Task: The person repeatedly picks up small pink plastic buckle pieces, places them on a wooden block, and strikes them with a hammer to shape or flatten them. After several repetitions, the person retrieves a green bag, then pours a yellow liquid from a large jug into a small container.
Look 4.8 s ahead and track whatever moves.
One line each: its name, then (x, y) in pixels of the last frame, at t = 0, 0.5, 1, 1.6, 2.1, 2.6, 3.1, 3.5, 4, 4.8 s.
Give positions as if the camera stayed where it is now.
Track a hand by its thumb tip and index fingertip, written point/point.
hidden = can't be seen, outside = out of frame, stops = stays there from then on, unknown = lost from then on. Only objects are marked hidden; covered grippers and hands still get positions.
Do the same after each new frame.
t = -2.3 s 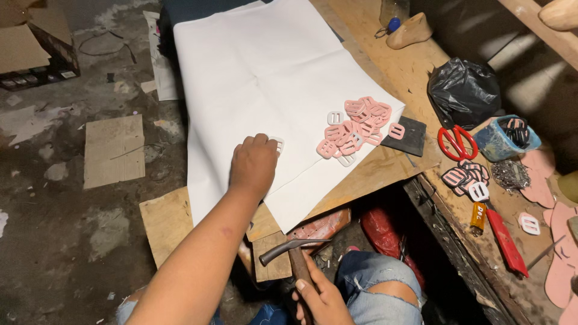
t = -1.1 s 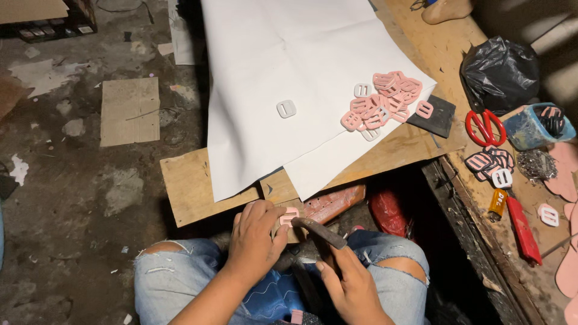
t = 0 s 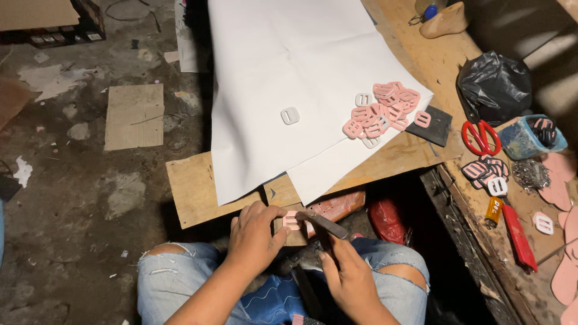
hammer with wooden handle: (327, 244) (318, 251) (368, 238) (370, 241) (359, 239) (338, 240) (341, 248) (344, 245) (327, 255) (322, 250)
pink and white buckle: (290, 116) (290, 116) (290, 116) (289, 120) (307, 232) (308, 260) (306, 265) (292, 234) (289, 227) (289, 224)
left hand: (287, 231)/(283, 215) (287, 235)/(283, 213) (293, 220)/(291, 211) (285, 131)/(282, 117) (297, 247)/(299, 240) (309, 262)/(312, 252) (299, 264)/(305, 247) (285, 238)/(284, 228) (284, 232)/(279, 219) (284, 226)/(274, 220)
right hand: (324, 258)/(330, 232) (318, 262)/(320, 237) (363, 254)/(369, 227) (364, 257)/(371, 229) (341, 256)/(345, 242) (316, 262)/(326, 241) (321, 272)/(327, 249) (329, 260)/(335, 244) (321, 264)/(317, 246) (321, 268)/(320, 245)

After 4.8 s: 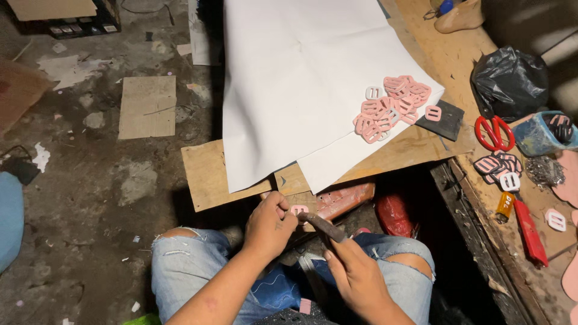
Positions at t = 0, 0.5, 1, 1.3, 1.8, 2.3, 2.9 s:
left hand: (293, 216)/(283, 209) (293, 221)/(292, 207) (297, 219)/(277, 205) (295, 219)/(288, 200) (296, 229)/(294, 208) (303, 227)/(303, 208) (301, 223)/(297, 205)
right hand: (329, 257)/(328, 234) (334, 255)/(334, 234) (323, 248)/(322, 227) (321, 246)/(321, 222) (327, 256)/(327, 231) (334, 259)/(335, 237) (331, 246)/(330, 223)

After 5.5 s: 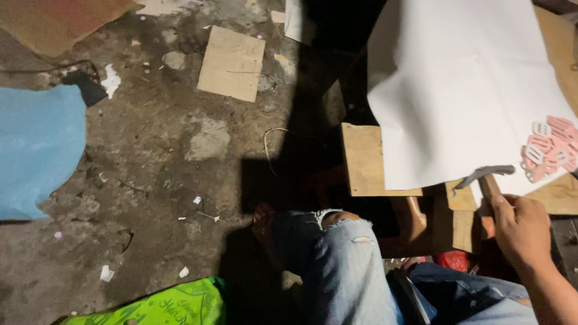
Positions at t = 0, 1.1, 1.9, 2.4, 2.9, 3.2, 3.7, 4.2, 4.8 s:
hammer with wooden handle: (490, 190) (486, 200) stops
green fabric bag: (154, 307) (402, 254) (354, 256) (439, 286) (473, 292) (472, 314) (470, 288) (405, 291) (403, 285)
left hand: (149, 302)/(142, 302) (392, 317)/(396, 306) (366, 263)/(367, 243) outside/(488, 324) outside/(447, 287) outside/(439, 272) outside/(502, 323) outside (395, 292)/(379, 284)
right hand: (498, 196)/(497, 205) (480, 262)/(465, 207) (359, 264)/(347, 246) (474, 303)/(465, 264) outside outside outside/(467, 304) outside/(377, 309) (453, 320)/(439, 302)

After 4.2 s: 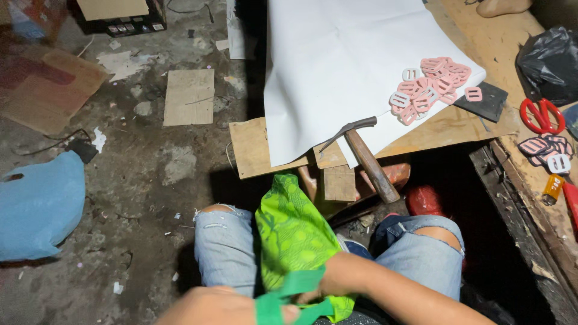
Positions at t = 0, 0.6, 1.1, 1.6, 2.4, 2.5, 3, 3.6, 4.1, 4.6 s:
green fabric bag: (298, 248) (307, 244) (352, 169) (340, 171) (330, 167) (325, 172) (322, 177) (316, 178) (315, 186) (325, 206)
left hand: outside/(273, 319) (303, 252)/(297, 250) (280, 128)/(302, 115) (284, 96)/(299, 92) (283, 134)/(300, 135) (284, 136)/(299, 136) (285, 177)/(278, 170) (282, 166)/(287, 151) (283, 172)/(290, 170) (286, 183)/(298, 190)
right hand: (293, 292)/(279, 268) (344, 265)/(333, 252) (415, 151)/(401, 125) (347, 167)/(348, 157) (319, 174)/(324, 134) (320, 168)/(322, 153) (345, 134)/(351, 119) (300, 186)/(295, 167) (299, 188)/(302, 172) (311, 185)/(307, 175)

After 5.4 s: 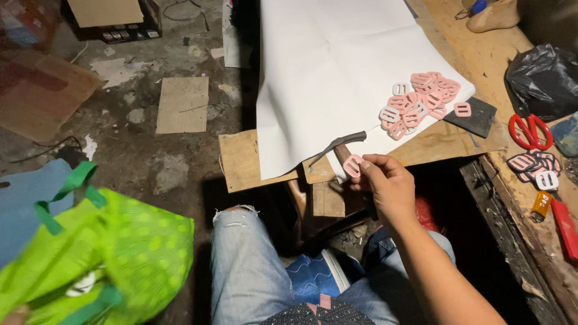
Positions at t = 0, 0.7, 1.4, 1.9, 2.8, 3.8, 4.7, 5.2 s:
hammer with wooden handle: (346, 159) (351, 167) (358, 212) (358, 210) (357, 208) (361, 212) (355, 217) (355, 220)
green fabric bag: (231, 264) (172, 292) stops
pink and white buckle: (354, 165) (325, 194) (322, 191) (324, 192) (324, 191) (326, 197) (322, 207) (322, 196)
right hand: (364, 164)/(362, 160) (348, 185)/(366, 168) (361, 236)/(362, 211) (360, 236)/(364, 210) (359, 231)/(365, 202) (364, 238)/(370, 208) (361, 243)/(366, 213) (355, 243)/(359, 218)

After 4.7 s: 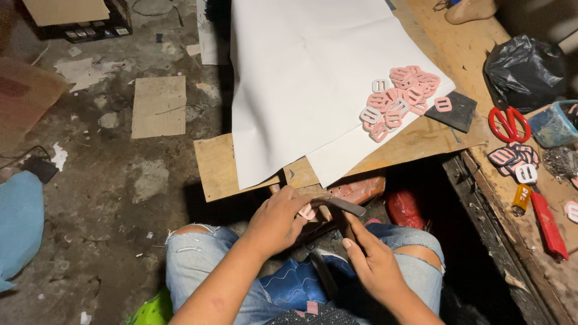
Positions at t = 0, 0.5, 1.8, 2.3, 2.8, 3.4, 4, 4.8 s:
hammer with wooden handle: (340, 219) (340, 222) (359, 194) (363, 201) (368, 208) (368, 208) (368, 208) hidden
pink and white buckle: (306, 211) (306, 198) (303, 201) (339, 188) (431, 103) hidden hidden hidden
pink buckle: (443, 104) (443, 104) (443, 104) (443, 104) (432, 96) (420, 86) hidden hidden
bunch of pink buckles: (415, 81) (415, 81) (415, 81) (415, 81) (415, 81) (410, 80) (405, 76) (467, 54)
left hand: (304, 222)/(308, 199) (306, 211)/(296, 200) (304, 206)/(294, 196) (327, 191)/(323, 187) (337, 174)/(329, 137) (334, 177)/(326, 139) (330, 182)/(324, 140) (320, 196)/(310, 160)
right hand: (347, 245)/(351, 214) (341, 245)/(344, 219) (358, 212)/(363, 191) (347, 184)/(344, 179) (422, 111)/(429, 98) (402, 99)/(414, 85) (382, 96)/(391, 83) (452, 61)/(473, 48)

